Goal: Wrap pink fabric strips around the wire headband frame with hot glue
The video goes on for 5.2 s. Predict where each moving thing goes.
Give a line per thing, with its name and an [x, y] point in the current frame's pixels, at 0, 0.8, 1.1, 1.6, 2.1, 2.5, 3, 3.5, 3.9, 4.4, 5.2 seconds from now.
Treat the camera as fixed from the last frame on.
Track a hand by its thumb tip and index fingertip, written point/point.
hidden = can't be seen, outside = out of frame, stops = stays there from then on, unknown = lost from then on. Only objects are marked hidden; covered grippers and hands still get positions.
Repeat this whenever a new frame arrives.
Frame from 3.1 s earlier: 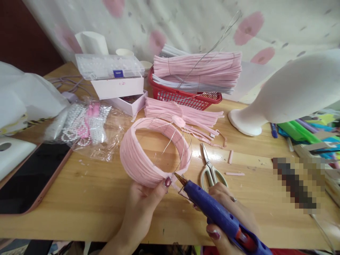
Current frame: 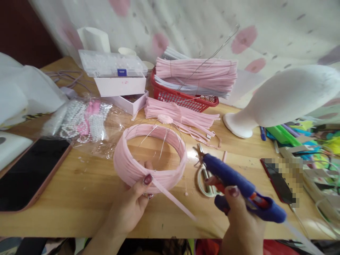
pink wrapped wire headband frame: [150, 159] [152, 158] [153, 158] [153, 159] [153, 156] [157, 161] [167, 165] [165, 170] [165, 170] [166, 175] [171, 175]
left hand: [148, 174]/[146, 161] [154, 176]/[150, 160] [154, 174]/[151, 160] [155, 175]/[156, 156] [155, 177]/[151, 154] [142, 164]/[140, 150] [166, 182]/[164, 157] [167, 176]/[164, 167] [163, 176]/[163, 169] [163, 181]/[160, 174] [174, 182]/[170, 174]

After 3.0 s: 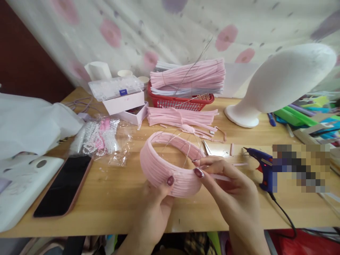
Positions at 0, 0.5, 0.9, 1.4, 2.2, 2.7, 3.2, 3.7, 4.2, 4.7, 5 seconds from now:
pink wrapped wire headband frame: [172, 164] [171, 169] [171, 169] [171, 173] [176, 173] [179, 170] [177, 168] [176, 164] [186, 160] [189, 163] [186, 163]
left hand: [172, 178]/[170, 158] [173, 174]/[170, 167] [169, 174]/[169, 169] [169, 177]/[167, 173] [177, 176]/[175, 172] [183, 173]/[183, 166] [175, 171]/[175, 165] [167, 167]/[170, 166] [173, 172]/[172, 162] [172, 180]/[165, 152] [159, 174]/[155, 150]
right hand: [198, 171]/[202, 178] [198, 178]/[203, 188] [195, 180]/[201, 190] [196, 184]/[205, 196] [206, 179]/[210, 180] [210, 175]/[208, 168] [207, 172]/[210, 178] [206, 173]/[211, 181] [214, 172]/[218, 179] [210, 176]/[216, 184] [208, 178]/[213, 186]

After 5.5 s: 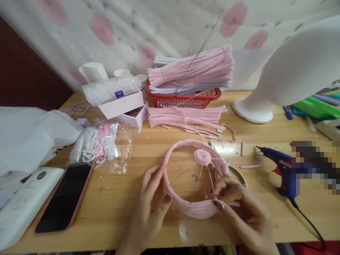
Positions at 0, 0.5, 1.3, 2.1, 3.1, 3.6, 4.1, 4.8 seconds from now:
pink wrapped wire headband frame: [195, 178] [193, 174] [191, 175] [187, 169] [171, 165] [173, 164] [171, 162] [167, 163]
left hand: [166, 193]/[164, 166] [165, 196]/[159, 167] [132, 183]/[127, 187] [161, 203]/[157, 212] [185, 192]/[180, 191] [189, 192]/[183, 196] [186, 188]/[182, 189] [167, 173]/[166, 164]
right hand: [217, 198]/[222, 209] [212, 201]/[215, 210] [212, 202]/[216, 210] [213, 181]/[216, 188] [208, 181]/[195, 183] [213, 179]/[196, 181] [211, 180]/[187, 177] [206, 175]/[190, 172]

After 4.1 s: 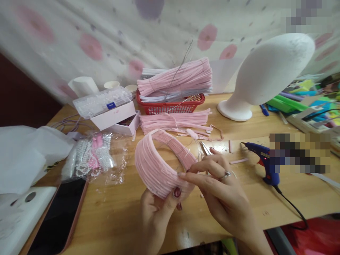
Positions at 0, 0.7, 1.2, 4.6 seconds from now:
left hand: [180, 187]/[178, 190] [163, 177]/[162, 168] unknown
right hand: [203, 177]/[181, 177] [198, 174]/[183, 173] [197, 185]/[185, 184] [266, 173]/[272, 182]

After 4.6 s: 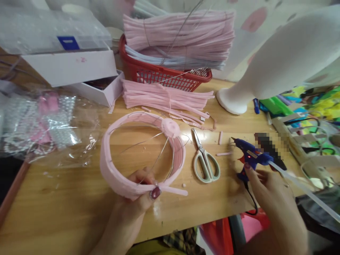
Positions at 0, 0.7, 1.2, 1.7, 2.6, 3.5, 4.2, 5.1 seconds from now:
pink wrapped wire headband frame: [143, 155] [148, 159] [147, 159] [150, 159] [155, 162] [161, 166] [154, 170] [152, 169]
left hand: [163, 186]/[153, 189] [162, 195]/[153, 198] [163, 198]/[155, 202] [165, 201]/[156, 202] [166, 203]/[158, 203] [172, 208]/[162, 205] [156, 208]/[147, 207] [148, 191]/[143, 183]
right hand: [248, 167]/[246, 175] [188, 156]/[186, 178] [221, 162]/[178, 177] unknown

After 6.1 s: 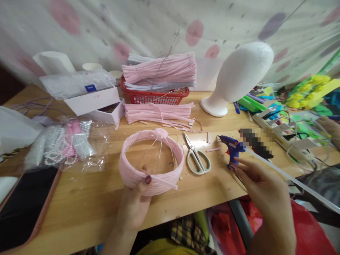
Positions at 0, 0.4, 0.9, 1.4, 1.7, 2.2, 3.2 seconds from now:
pink wrapped wire headband frame: [151, 162] [152, 162] [155, 160] [155, 157] stops
blue hot glue gun: [233, 148] [232, 149] [224, 160] [202, 188] [203, 189] [203, 189] [216, 180]
left hand: [149, 176]/[142, 176] [152, 180]/[148, 179] [158, 182]/[153, 181] [159, 181]/[153, 183] [159, 181]/[153, 182] [159, 180]/[153, 183] [158, 179]/[152, 181]
right hand: [233, 168]/[233, 163] [235, 156]/[245, 165] unknown

